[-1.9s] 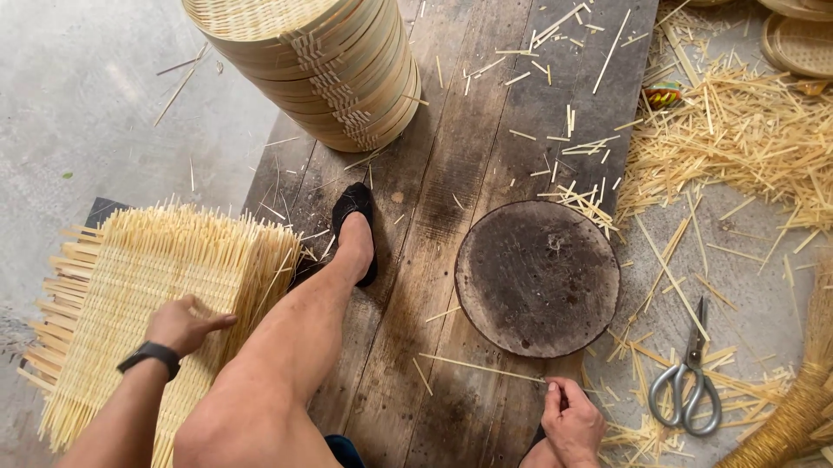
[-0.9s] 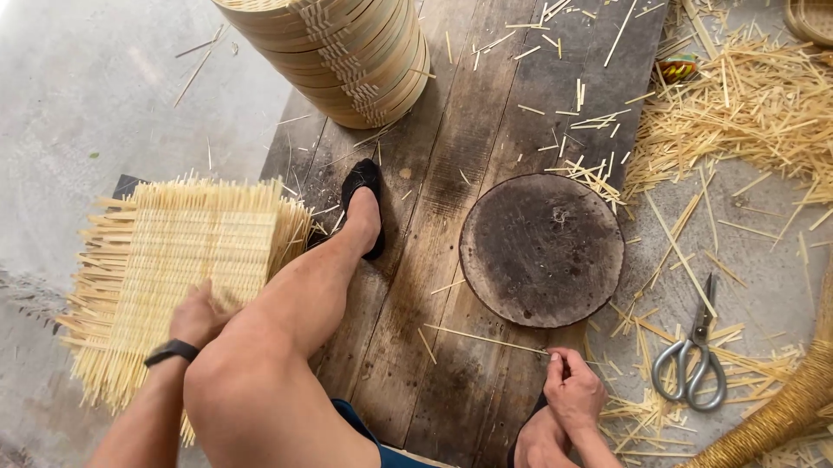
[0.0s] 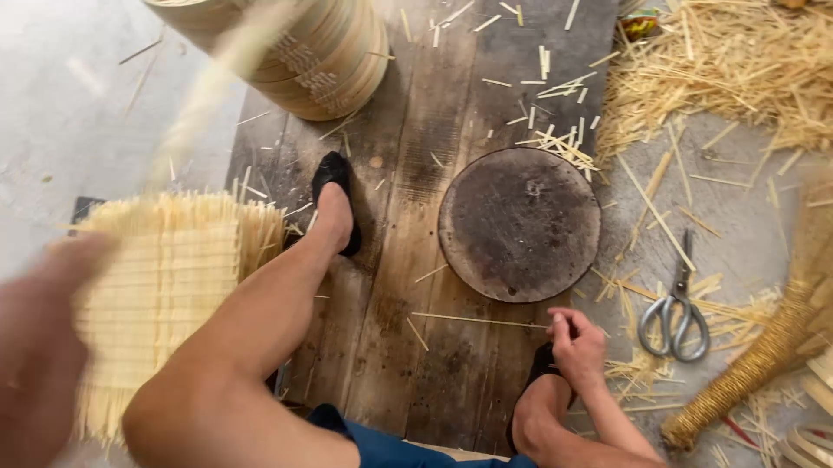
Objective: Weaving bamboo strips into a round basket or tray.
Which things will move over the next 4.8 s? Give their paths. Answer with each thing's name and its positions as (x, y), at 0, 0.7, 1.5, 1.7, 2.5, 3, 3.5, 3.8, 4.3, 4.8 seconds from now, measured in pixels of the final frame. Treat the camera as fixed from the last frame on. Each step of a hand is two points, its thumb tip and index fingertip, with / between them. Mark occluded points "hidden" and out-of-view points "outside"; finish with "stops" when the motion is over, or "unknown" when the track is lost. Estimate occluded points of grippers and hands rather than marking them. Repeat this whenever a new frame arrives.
woven bamboo mat: (202, 104) (533, 224) (528, 217) (538, 202) (539, 211) (533, 226) stops
bamboo hoop: hidden hidden hidden hidden outside (746, 240) (642, 230) (646, 200) (660, 172) (624, 259)
left hand: (184, 321)/(215, 228) (465, 253)/(453, 216) (485, 280)/(504, 217) (497, 300)/(545, 253) (506, 308)/(550, 243) (593, 140)/(616, 169) (515, 151)/(533, 185) (494, 207)/(524, 213) (486, 184)/(504, 227) (509, 160)/(513, 159)
right hand: (561, 316)/(557, 311) (598, 262)/(599, 252) (599, 253)/(608, 247) (650, 258)/(669, 255) outside outside (820, 232)/(793, 275) outside/(783, 260) outside/(791, 239) (809, 224)/(755, 236)

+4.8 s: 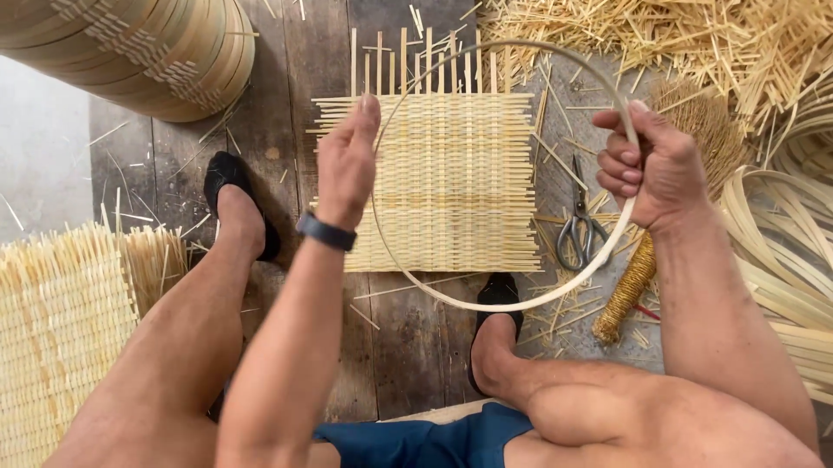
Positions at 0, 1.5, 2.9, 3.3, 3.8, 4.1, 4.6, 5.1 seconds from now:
woven bamboo mat: (432, 179) (432, 179) (432, 179) (422, 153) (437, 156) (437, 147) (435, 181) (428, 194)
bamboo hoop: (505, 175) (435, 181) (428, 190) (432, 183) (442, 181) (435, 183) (436, 197) (427, 204)
left hand: (371, 104)/(379, 104) (353, 180)/(347, 164) (346, 194)/(340, 187) (387, 131)/(378, 120) (431, 97)/(429, 95) (429, 101)/(430, 94) (428, 102)/(419, 115) (430, 108)/(419, 123)
right hand: (636, 103)/(602, 125) (508, 181)/(514, 171) (505, 184)/(513, 181) (424, 239)/(437, 180) (401, 260)/(405, 204) (413, 197)/(418, 162) (449, 106)/(447, 107) (477, 117)/(475, 146)

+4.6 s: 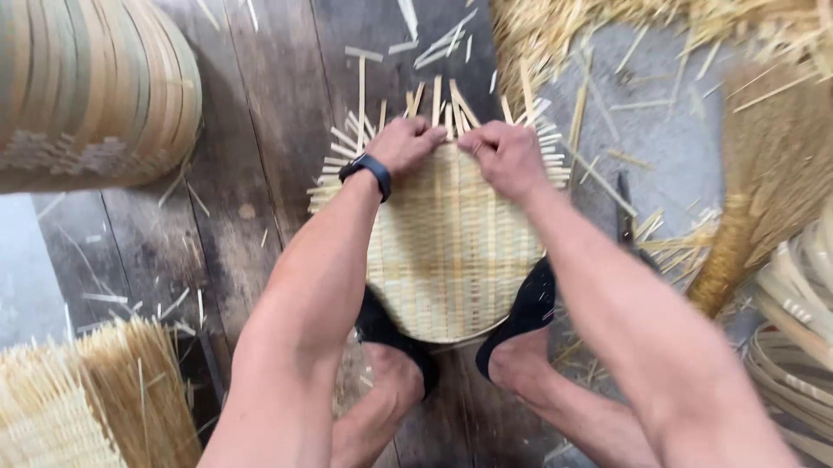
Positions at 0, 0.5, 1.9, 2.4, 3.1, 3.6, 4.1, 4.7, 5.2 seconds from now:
woven bamboo mat: (453, 241) (445, 244) (436, 224) (447, 222) (443, 255) (444, 247) (445, 250) (448, 256) (446, 262)
bamboo hoop: (456, 243) (444, 246) (436, 224) (447, 227) (443, 252) (444, 247) (445, 250) (448, 256) (446, 262)
metal scissors: (626, 231) (626, 231) (626, 231) (626, 231) (609, 245) (605, 275) (545, 247) (556, 225) (559, 224)
left hand: (438, 127)/(427, 141) (440, 135)/(427, 153) (323, 216)/(328, 226) (274, 241)/(301, 224) (481, 225)/(399, 218) (485, 268)/(411, 195) (486, 266)/(418, 194) (478, 277)/(426, 194) (467, 295)/(447, 199)
right hand: (467, 144)/(463, 141) (505, 145)/(503, 175) (575, 245)/(577, 241) (602, 220)/(584, 235) (598, 286)/(629, 264) (581, 292)/(599, 298) (543, 267)/(570, 251) (568, 231)/(582, 221) (572, 227)/(587, 226)

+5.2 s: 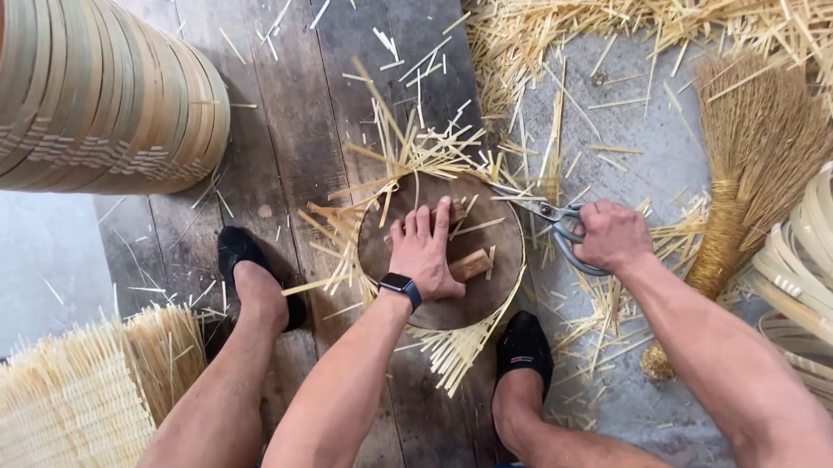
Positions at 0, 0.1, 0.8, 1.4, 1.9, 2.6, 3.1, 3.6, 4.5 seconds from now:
woven bamboo mat: (440, 254) (440, 253) (434, 248) (430, 253) (428, 257) (426, 254) (422, 251) stops
bamboo hoop: (440, 254) (440, 253) (434, 248) (430, 253) (428, 257) (426, 254) (422, 251) stops
round wooden mold with two feet: (440, 254) (440, 253) (434, 248) (430, 253) (428, 257) (426, 254) (421, 251) stops
metal scissors: (557, 221) (553, 217) (517, 200) (541, 218) (556, 230) (506, 207) (514, 225) (508, 215) (527, 220)
left hand: (461, 286)/(437, 193) (461, 289)/(442, 194) (464, 201)/(379, 226) (482, 241)/(399, 209) (480, 277)/(425, 208) (463, 289)/(437, 216) (440, 286)/(449, 224) (433, 292)/(457, 244) (464, 233)/(383, 229)
right hand: (570, 223)/(587, 223) (555, 221)/(579, 213) (540, 216)/(553, 199) (547, 218)/(568, 218) (548, 216)/(557, 210) (529, 215)/(544, 197) (514, 213)/(542, 186) (522, 208)/(539, 194) (529, 223)/(554, 210)

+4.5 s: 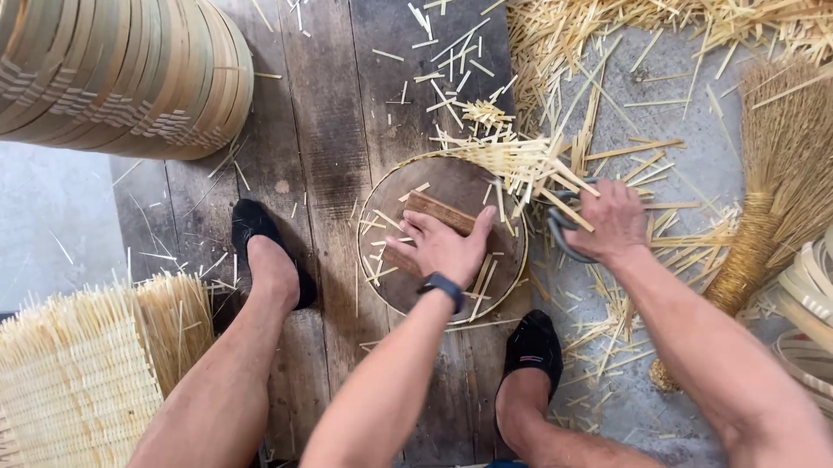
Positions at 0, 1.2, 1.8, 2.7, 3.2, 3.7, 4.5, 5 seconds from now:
woven bamboo mat: (442, 241) (443, 247) (443, 251) (454, 254) (451, 258) (457, 249) (458, 236) (463, 184)
bamboo hoop: (442, 241) (443, 247) (443, 251) (454, 254) (451, 258) (457, 249) (458, 236) (463, 184)
round wooden mold with two feet: (442, 241) (443, 247) (444, 250) (455, 253) (451, 258) (456, 250) (458, 237) (474, 209)
metal scissors: (557, 214) (538, 203) (635, 199) (643, 209) stops
left hand: (492, 222)/(409, 213) (487, 273)/(432, 209) (465, 194)/(452, 185) (445, 154)/(435, 167) (389, 215)/(380, 212) (385, 275)/(382, 280) (426, 295)/(414, 300) (403, 255)/(379, 242)
right hand: (559, 218)/(586, 206) (548, 218)/(572, 199) (607, 245)/(657, 225) (532, 262)/(546, 263) (522, 281)/(535, 280) (526, 274)/(536, 275) (529, 270)/(544, 263) (461, 225)/(480, 194)

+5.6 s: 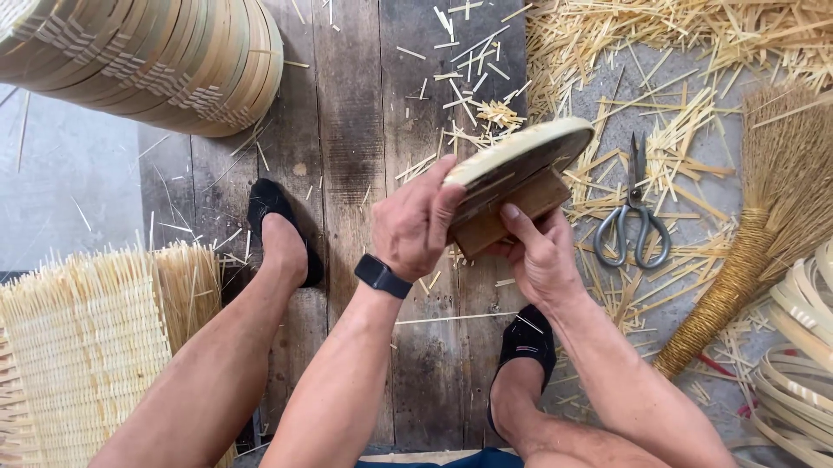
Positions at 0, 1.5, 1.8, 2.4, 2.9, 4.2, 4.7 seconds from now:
woven bamboo mat: (510, 159) (477, 209) (473, 197) (485, 196) outside outside outside
bamboo hoop: (510, 159) (477, 209) (473, 197) (485, 196) outside outside outside
round wooden mold with two feet: (510, 192) hidden hidden (491, 293) (491, 293) (438, 235) (384, 250)
woven bamboo mat: (81, 358) (81, 358) (81, 358) (81, 358) (81, 358) (25, 407) outside
left hand: (453, 186)/(449, 157) (399, 142)/(398, 170) (504, 270)/(501, 230) (447, 291)/(468, 262) (148, 45)/(153, 49) (154, 285)/(178, 247) (113, 263)/(216, 254)
right hand: (509, 208)/(503, 185) (563, 257)/(550, 256) (539, 275)/(531, 280) (537, 312)/(552, 292) (542, 311)/(554, 295) (543, 262)/(537, 281) (524, 279)/(517, 292)

